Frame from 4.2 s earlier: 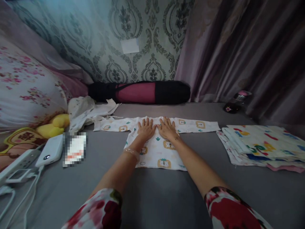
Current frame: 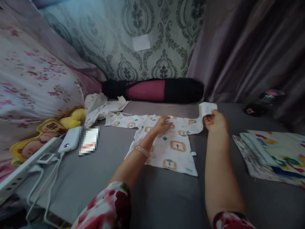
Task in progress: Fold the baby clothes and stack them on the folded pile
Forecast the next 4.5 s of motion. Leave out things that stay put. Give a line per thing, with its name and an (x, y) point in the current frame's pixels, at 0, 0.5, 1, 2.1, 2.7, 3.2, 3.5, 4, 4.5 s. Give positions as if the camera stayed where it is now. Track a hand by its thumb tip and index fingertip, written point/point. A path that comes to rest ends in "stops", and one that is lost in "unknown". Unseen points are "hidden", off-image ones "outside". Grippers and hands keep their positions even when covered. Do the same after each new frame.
left hand: (172, 123)/(171, 119) (154, 118)/(156, 120) (158, 124)/(153, 115) (146, 123)/(147, 117) (148, 124)/(150, 118) (147, 124)/(151, 118) (149, 122)/(150, 116) (153, 125)/(153, 120) (140, 118)/(143, 114)
right hand: (212, 112)/(213, 110) (170, 116)/(169, 115) (180, 112)/(177, 113) (173, 125)/(169, 121) (172, 124)/(179, 119) (173, 124)/(180, 119) (169, 121)/(177, 117) (168, 120)/(176, 117) (144, 123)/(147, 118)

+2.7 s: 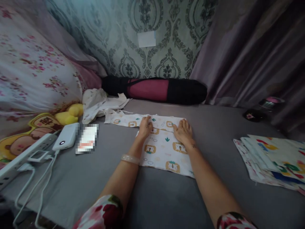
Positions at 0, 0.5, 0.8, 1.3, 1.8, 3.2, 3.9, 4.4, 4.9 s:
left hand: (150, 123)/(152, 117) (149, 124)/(152, 118) (151, 122)/(152, 116) (155, 125)/(154, 120) (142, 117)/(144, 114) (115, 122)/(108, 123) (116, 110)/(114, 111) (131, 101)/(130, 103) (154, 106)/(155, 103)
right hand: (174, 125)/(181, 121) (175, 125)/(182, 120) (171, 121)/(178, 118) (170, 121)/(177, 118) (146, 123)/(149, 117) (144, 125)/(145, 119) (141, 123)/(143, 119) (142, 121)/(144, 116) (178, 122)/(173, 121)

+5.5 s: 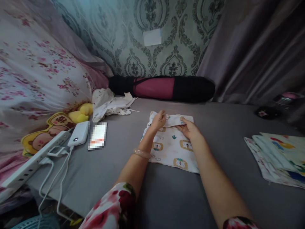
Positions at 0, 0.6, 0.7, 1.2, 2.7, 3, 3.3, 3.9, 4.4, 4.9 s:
white baby shirt with lion print: (173, 141) (173, 141) (173, 141) (173, 140) (171, 124) (171, 124) (171, 124) (172, 124) (178, 115) (172, 140)
left hand: (164, 115)/(166, 112) (161, 120)/(158, 115) (162, 120)/(158, 115) (146, 135)/(144, 131) (157, 112)/(153, 107) (169, 123)/(168, 115) (168, 123)/(167, 116) (157, 116)/(158, 115) (154, 111)/(155, 108) (167, 131)/(167, 125)
right hand: (182, 118)/(182, 117) (186, 124)/(188, 116) (185, 126)/(181, 119) (198, 140)/(197, 135) (186, 119)/(191, 112) (174, 124)/(174, 117) (174, 125)/(174, 118) (187, 120)/(185, 118) (205, 118)/(196, 112) (177, 132)/(176, 123)

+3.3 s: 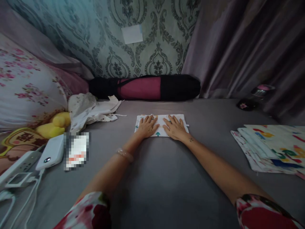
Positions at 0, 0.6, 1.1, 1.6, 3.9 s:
white baby shirt with lion print: (161, 125) (162, 126) (166, 117) (163, 144) (288, 129)
left hand: (158, 125)/(157, 118) (146, 118)/(147, 117) (140, 115)/(142, 112) (157, 134)/(156, 128) unknown
right hand: (164, 126)/(164, 119) (177, 119)/(175, 117) (194, 117)/(184, 112) (167, 135)/(166, 124) outside

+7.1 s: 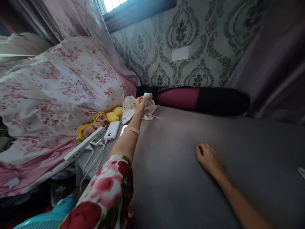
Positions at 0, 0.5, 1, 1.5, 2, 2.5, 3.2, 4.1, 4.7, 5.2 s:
plain white long-sleeved baby shirt: (147, 105) (180, 118) (200, 134) (202, 136) (201, 146) (224, 152) (228, 158) (234, 153) (231, 152) (217, 153)
left hand: (145, 97)/(144, 98) (181, 112)/(178, 113) (202, 127)/(199, 125) (202, 116)/(199, 114) (202, 125)/(200, 125) (206, 134)/(205, 125) (219, 136)/(213, 131) (223, 151)/(209, 147) (196, 133)/(197, 131) (187, 128)/(190, 123)
right hand: (198, 148)/(198, 151) (202, 145)/(201, 141) (205, 142)/(206, 133) (203, 143)/(206, 132) (217, 135)/(218, 124) (249, 137)/(238, 133) (232, 135)/(233, 138) (244, 131)/(243, 137) (249, 131)/(251, 135) (241, 135)/(238, 134)

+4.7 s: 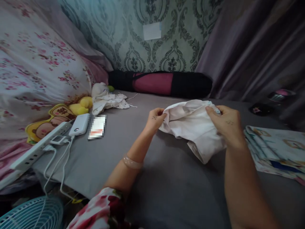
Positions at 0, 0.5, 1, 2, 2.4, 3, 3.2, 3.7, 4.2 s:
plain white long-sleeved baby shirt: (193, 127) (183, 130) (181, 130) (184, 113) (179, 104) (178, 104) (177, 106) (165, 145) (166, 150)
left hand: (167, 115)/(167, 113) (159, 111)/(161, 106) (158, 108)/(157, 108) (143, 64)/(140, 67) unknown
right hand: (206, 107)/(208, 111) (201, 112)/(200, 111) (209, 115)/(205, 115) (253, 67)/(242, 69) (242, 65)/(233, 70) (236, 60)/(225, 61) (249, 67)/(237, 63) (262, 67)/(243, 63) (189, 119)/(187, 119)

